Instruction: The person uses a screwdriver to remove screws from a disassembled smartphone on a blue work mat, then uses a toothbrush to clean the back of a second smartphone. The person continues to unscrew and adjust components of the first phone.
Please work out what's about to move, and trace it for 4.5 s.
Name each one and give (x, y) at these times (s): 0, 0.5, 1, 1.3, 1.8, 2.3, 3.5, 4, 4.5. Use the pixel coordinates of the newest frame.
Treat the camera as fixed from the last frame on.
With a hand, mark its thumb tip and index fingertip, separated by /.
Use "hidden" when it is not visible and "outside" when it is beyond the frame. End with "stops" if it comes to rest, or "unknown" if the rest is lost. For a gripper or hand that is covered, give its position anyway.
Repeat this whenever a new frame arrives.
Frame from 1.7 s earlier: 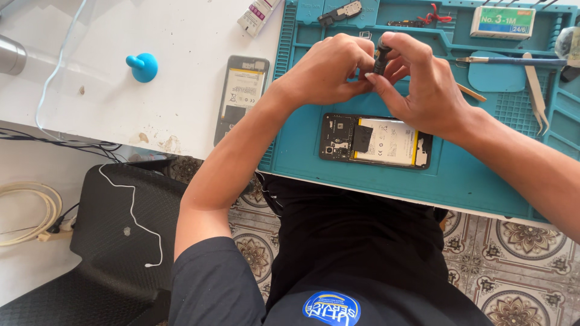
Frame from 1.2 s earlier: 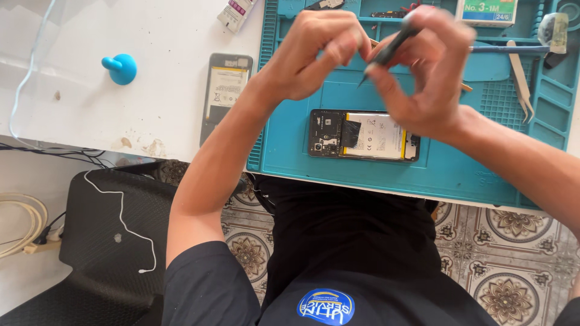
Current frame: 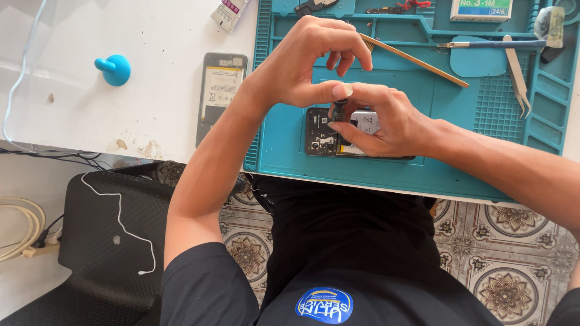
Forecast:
grey precision screwdriver: (338, 110) (338, 113) (333, 124) (335, 123) (329, 132) (336, 122) (323, 130) (338, 106) (341, 104)
left hand: (346, 94)/(360, 68) (347, 97)/(359, 69) (341, 45)/(354, 56) (352, 39)/(355, 55) (359, 50)/(356, 50) (360, 56)/(357, 52) (351, 73)/(357, 65) (363, 67)/(359, 68) (383, 50)/(368, 42)
right hand: (337, 127)/(346, 88) (335, 130)/(335, 93) (334, 140)/(329, 111) (337, 131)/(329, 112) (333, 141)/(323, 129) (336, 138)/(334, 116) (327, 142)/(320, 124) (333, 124)/(337, 92) (335, 118)/(344, 81)

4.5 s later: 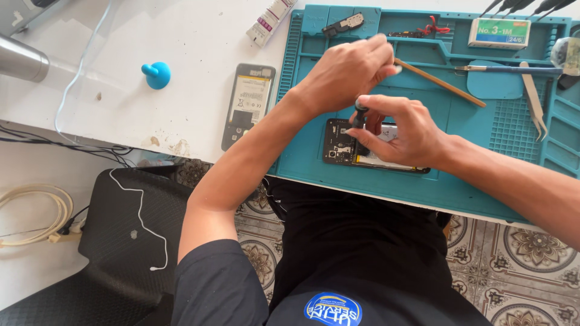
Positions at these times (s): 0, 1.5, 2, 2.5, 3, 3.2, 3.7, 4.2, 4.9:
grey precision screwdriver: (359, 118) (424, 35) (426, 35) (424, 34) (353, 112) (344, 129) (342, 131) (334, 140) (331, 151)
left hand: (402, 70)/(388, 62) (376, 28)/(370, 49) (370, 29)/(362, 52) (372, 32)/(373, 51) (376, 31)/(375, 47) (381, 37)/(376, 54) (386, 44)/(375, 61) (389, 48)/(375, 62) (394, 51)/(386, 63)
right hand: (352, 131)/(363, 96) (411, 45)/(464, 26) (403, 39)/(457, 4) (400, 38)/(450, 2) (354, 120)/(366, 95) (345, 139)/(358, 113) (344, 143)/(349, 117) (340, 152)/(331, 131) (344, 158)/(325, 156)

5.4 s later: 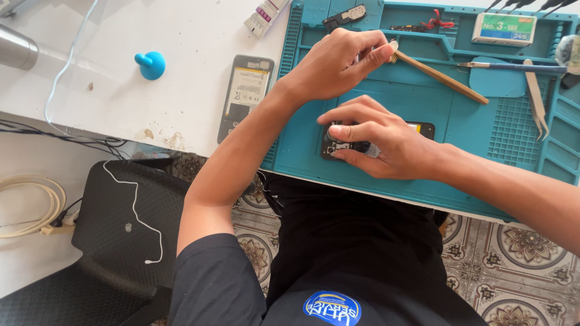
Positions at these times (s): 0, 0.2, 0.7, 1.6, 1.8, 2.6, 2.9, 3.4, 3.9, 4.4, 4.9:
grey precision screwdriver: (333, 134) (332, 136) (335, 134) (398, 66) (409, 91) (424, 96) stops
black smartphone body: (374, 145) (374, 145) (374, 145) (374, 145) (374, 145) (374, 145) (374, 145) (374, 145) (387, 149) (389, 162) (389, 171)
black phone back cover: hidden hidden hidden hidden outside outside outside outside (557, 159) (438, 141) (412, 150)
left hand: (393, 52)/(383, 59) (394, 54)/(380, 60) (395, 56)/(382, 61) (373, 65)/(375, 64) (378, 63)/(375, 64) (379, 77)/(370, 57) (410, 78)/(399, 72) (366, 158)/(360, 101) (359, 168)/(357, 110) (375, 174)/(371, 95) (371, 172)/(366, 104)
right hand: (340, 156)/(333, 130) (338, 156)/(326, 131) (338, 144)/(332, 125) (391, 83)/(380, 37) (422, 97)/(416, 65) outside outside/(576, 151) (571, 166)/(561, 163) outside (466, 137)/(472, 127) (415, 158)/(439, 122)

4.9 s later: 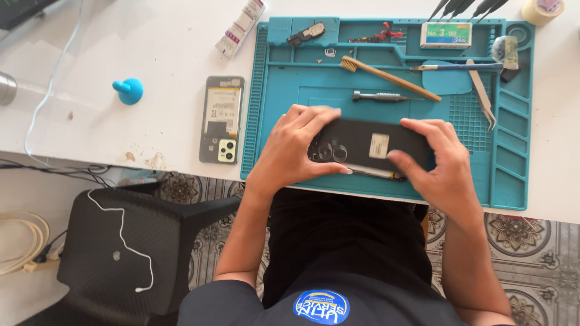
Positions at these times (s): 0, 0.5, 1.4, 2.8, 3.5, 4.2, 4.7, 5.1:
black smartphone body: (362, 169) (355, 153) (355, 155) (358, 154) (359, 154) (355, 148) stops
black phone back cover: (372, 145) (353, 149) (354, 151) (359, 143) (361, 151) (352, 144) (340, 143) (346, 145)
wooden toothbrush: (391, 78) (391, 78) (391, 78) (391, 78) (391, 78) (410, 110) (395, 144) (342, 168)
left hand: (349, 174)/(337, 110) (329, 172)/(323, 115) (330, 178)/(330, 125) (338, 190)/(328, 133) (348, 177)/(336, 128) (344, 182)/(308, 104) (342, 178)/(303, 98) (342, 173)/(305, 96)
right hand: (389, 156)/(405, 121) (375, 180)/(393, 131) (380, 181)/(401, 144) (389, 192)/(394, 159) (409, 119)/(419, 81) (436, 135)/(441, 123) (420, 160)/(420, 141) (359, 183)/(357, 161)

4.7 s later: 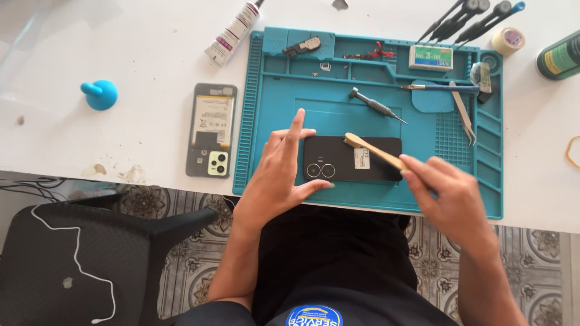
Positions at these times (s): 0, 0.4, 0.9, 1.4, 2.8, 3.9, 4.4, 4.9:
wooden toothbrush: (385, 157) (336, 181) (384, 153) (364, 156) (366, 180) (405, 186) (417, 185) (426, 181)
left hand: (331, 190)/(295, 109) (331, 185)/(295, 107) (332, 183)/(301, 111) (333, 182)/(304, 112) (328, 183)/(314, 129) (323, 184)/(313, 135) stops
right hand: (405, 171)/(404, 154) (348, 195)/(346, 173) (393, 172)/(394, 161) (369, 173)/(372, 156) (376, 191)/(378, 177) (405, 203)/(406, 191) (422, 201)/(421, 191) (399, 202)/(404, 185)

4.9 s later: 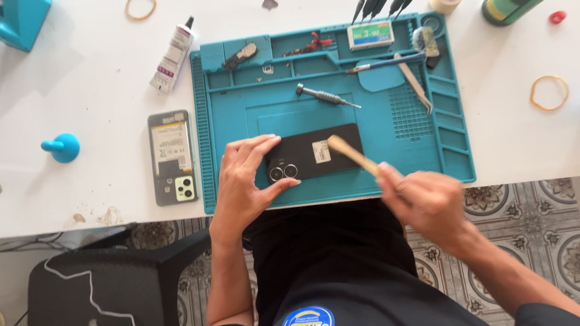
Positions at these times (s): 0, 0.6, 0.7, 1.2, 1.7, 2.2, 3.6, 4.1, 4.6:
black smartphone body: (314, 154) (319, 150) (320, 150) (318, 151) (315, 151) (315, 149) (429, 107) (488, 69) (473, 73)
wooden toothbrush: (370, 166) (435, 148) (434, 140) (413, 134) stops
left hand: (298, 182)/(277, 137) (303, 177)/(283, 133) (303, 175)/(282, 129) (305, 182)/(283, 128) (302, 177)/(291, 128) (299, 155)/(301, 126) (318, 181)/(278, 119) (320, 181)/(276, 118) (314, 179)/(285, 125)
right hand: (381, 181)/(381, 164) (445, 162)/(448, 144) (446, 150)/(448, 129) (350, 181)/(347, 117) (344, 177)/(339, 125) (341, 176)/(345, 128) (444, 124)/(452, 118) (501, 97)/(489, 73) (461, 113)/(467, 80)

